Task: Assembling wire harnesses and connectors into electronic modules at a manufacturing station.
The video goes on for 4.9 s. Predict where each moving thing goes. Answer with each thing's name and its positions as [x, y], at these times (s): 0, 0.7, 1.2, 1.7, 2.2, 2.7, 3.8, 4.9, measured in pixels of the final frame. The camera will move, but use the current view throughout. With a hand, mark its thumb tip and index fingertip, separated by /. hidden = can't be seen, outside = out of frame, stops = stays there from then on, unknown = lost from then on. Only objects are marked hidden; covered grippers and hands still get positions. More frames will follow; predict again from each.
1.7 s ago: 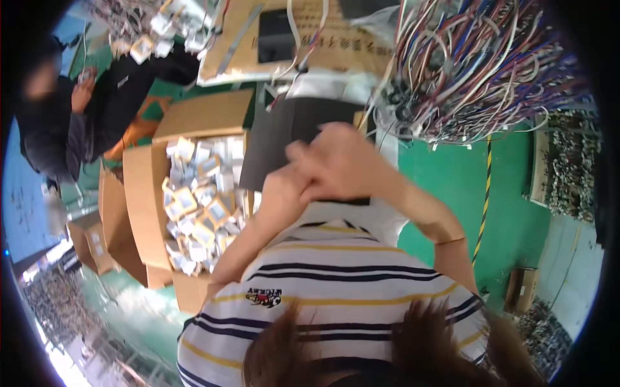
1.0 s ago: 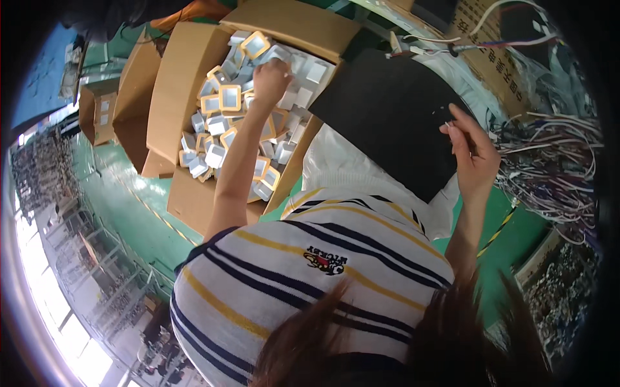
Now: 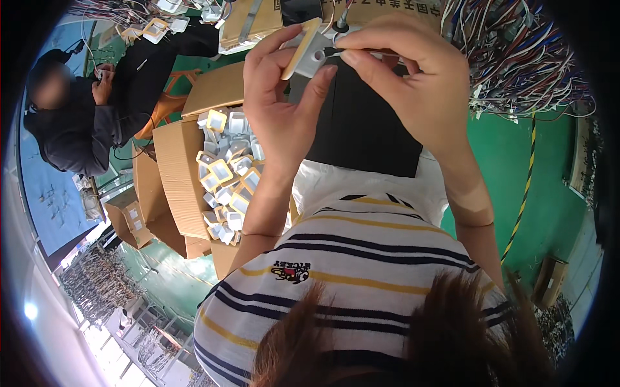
white square housing with yellow rim: [309, 51] [346, 64] [387, 121] [457, 70] [468, 78] hidden hidden hidden
wire harness with white and brown leads: [373, 52] [392, 60] [400, 118] [390, 98] [395, 90] [384, 97] [390, 88] [412, 65]
left hand: [333, 71]/[309, 51] [331, 93]/[343, 73] [364, 119]/[369, 112] [352, 100]/[353, 96] [369, 86]/[376, 85] [329, 51]/[406, 69] [333, 83]/[391, 79] [392, 63]/[394, 61]
right hand: [352, 56]/[343, 43] [369, 54]/[367, 42] [390, 126]/[377, 83] [436, 101]/[435, 69] [412, 93]/[413, 90] [390, 85]/[392, 86] [438, 84]/[437, 71] [430, 72]/[438, 71]

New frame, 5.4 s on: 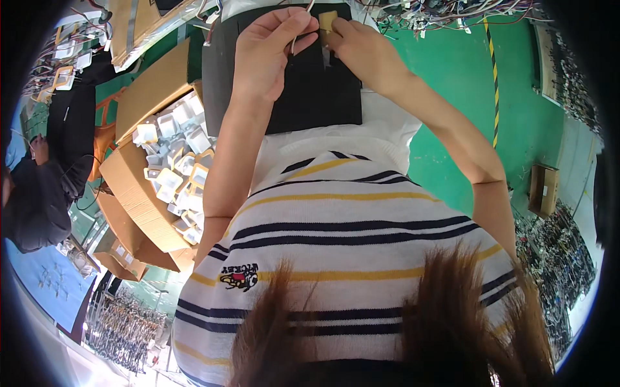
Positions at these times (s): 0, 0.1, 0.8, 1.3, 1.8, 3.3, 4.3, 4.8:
white square housing with yellow rim: hidden hidden [329, 23] [328, 28] outside hidden hidden outside
wire harness with white and brown leads: [306, 15] [307, 18] [321, 46] [338, 6] [273, 31] [260, 110] [258, 116] [295, 5]
small black foam patch: [331, 46] [331, 46] [349, 52] [359, 53] [282, 6] [255, 26] [257, 32] [244, 29]
left hand: [271, 16]/[292, 14] [299, 18]/[310, 18] [322, 26]/[331, 28] [324, 26]/[327, 27] [259, 42]/[273, 39] [255, 51]/[265, 45] [247, 55]/[263, 49] [230, 58]/[239, 57]
right hand: [340, 49]/[338, 44] [344, 50]/[343, 43] [354, 66]/[350, 60] [370, 63]/[359, 44] [332, 14]/[319, 10] [295, 25]/[319, 30] [295, 23]/[322, 28] [301, 13]/outside

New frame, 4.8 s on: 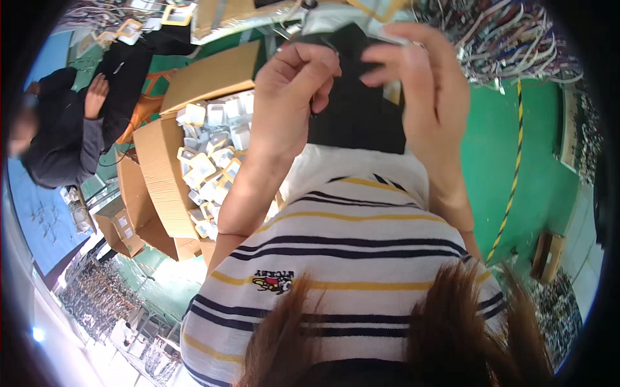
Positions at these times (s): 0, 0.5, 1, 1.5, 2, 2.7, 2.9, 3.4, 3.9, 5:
white square housing with yellow rim: [376, 8] [364, 7] hidden hidden hidden [377, 15] [399, 32] [340, 61] [348, 118] [359, 149]
wire harness with white and brown leads: [389, 40] [349, 7] [274, 22] hidden hidden [359, 105] [338, 129] [364, 16] [362, 45] [393, 83]
small black foam patch: [350, 43] [321, 25] [295, 14] [336, 19] hidden hidden hidden hidden [347, 112] hidden
left hand: [329, 61]/[335, 63] [292, 37]/[298, 40] [274, 32]/[262, 18] [326, 38]/[317, 16] [330, 51]/[322, 29] [373, 29]/[374, 6] [409, 54]/[418, 41] [359, 78]/[362, 44] [372, 123]/[378, 101] [373, 145]/[376, 107]
right hand: [402, 47]/[395, 31] [350, 13]/outside [315, 31]/outside [339, 31]/[328, 7] [342, 39]/[332, 25] [355, 102]/[351, 87] [346, 129]/[335, 100] outside outside [370, 97]/[364, 86]

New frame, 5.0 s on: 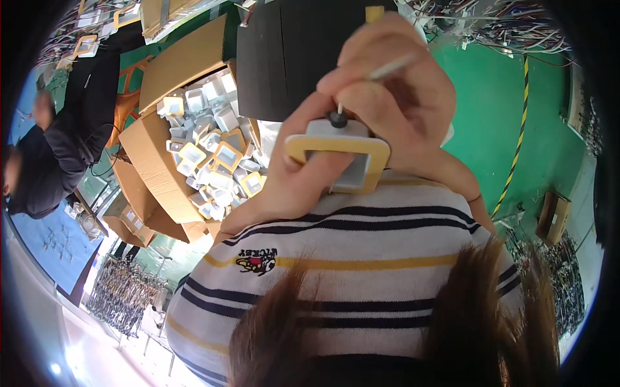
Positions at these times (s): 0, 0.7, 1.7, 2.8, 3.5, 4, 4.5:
white square housing with yellow rim: [337, 158] [301, 66] [274, 47] hidden [273, 259] [119, 361] [110, 365]
wire harness with white and brown leads: [373, 75] outside outside hidden hidden hidden [31, 283]
left hand: [352, 154]/[356, 99] [307, 64]/[301, 26] [268, 35]/[261, 2] [103, 141]/outside unknown
right hand: [340, 107]/[331, 92] [365, 43]/[382, 33] [329, 104]/[327, 75] [220, 99]/[233, 89] unknown

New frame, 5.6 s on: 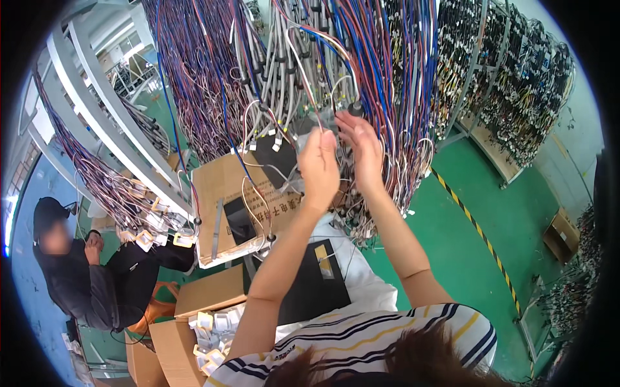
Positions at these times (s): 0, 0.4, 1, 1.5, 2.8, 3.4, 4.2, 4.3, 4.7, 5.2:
white square housing with yellow rim: [251, 250] [310, 197] [268, 240] [236, 219] stops
wire harness with white and brown leads: [308, 87] [364, 121] [203, 177] [255, 181] stops
white square housing with yellow rim: hidden hidden hidden hidden [242, 309] [255, 270] [251, 274] [260, 269] [255, 275] [283, 281]
wire harness with white and brown leads: hidden hidden [380, 229] [312, 239] [282, 286] [270, 272] [277, 269] [279, 264] [276, 265] [302, 271]
left hand: [327, 133]/[331, 143] [381, 223]/[382, 224] [234, 222]/[226, 221] [279, 251]/[275, 237] [235, 311]/[236, 304] [242, 275]/[248, 262] [273, 282]/[256, 271] [268, 276]/[261, 264] [274, 283]/[256, 270] [288, 285]/[279, 270]
right hand: [360, 126]/[347, 115] [352, 179]/[334, 188] [382, 242]/[379, 257] [334, 264]/[338, 271] [295, 285]/[283, 279] [275, 266]/[279, 263] [283, 265]/[281, 263] [285, 266]/[280, 259] [284, 268]/[281, 264] [308, 271]/[300, 267]

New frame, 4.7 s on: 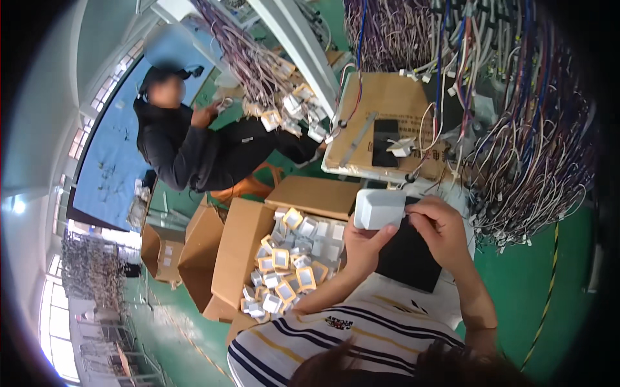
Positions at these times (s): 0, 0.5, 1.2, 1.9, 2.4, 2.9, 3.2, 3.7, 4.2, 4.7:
white square housing with yellow rim: [380, 210] [399, 230] [401, 245] [454, 197] [460, 198] [453, 209] [449, 216] [455, 210] [461, 205] [466, 204]
wire harness with white and brown leads: [407, 213] [421, 232] [426, 238] [413, 213] [416, 211] [423, 209] [416, 217] [411, 215] [420, 207] [420, 211]
left hand: [393, 228]/[383, 206] [401, 237]/[402, 218] [402, 250]/[403, 234] [404, 212]/[404, 200] [407, 210]/[413, 201] [407, 206]/[410, 200] [374, 180]/[425, 193] [379, 191]/[437, 205] [395, 208]/[422, 207] [393, 202]/[427, 209]
right hand: [412, 220]/[412, 215] [426, 235]/[423, 228] [410, 255]/[412, 210] [422, 222]/[424, 222] [423, 210]/[423, 213] [435, 216]/[432, 211] [425, 215]/[425, 214] [419, 214]/[423, 214] [442, 205]/[443, 201] [442, 207]/[442, 202]

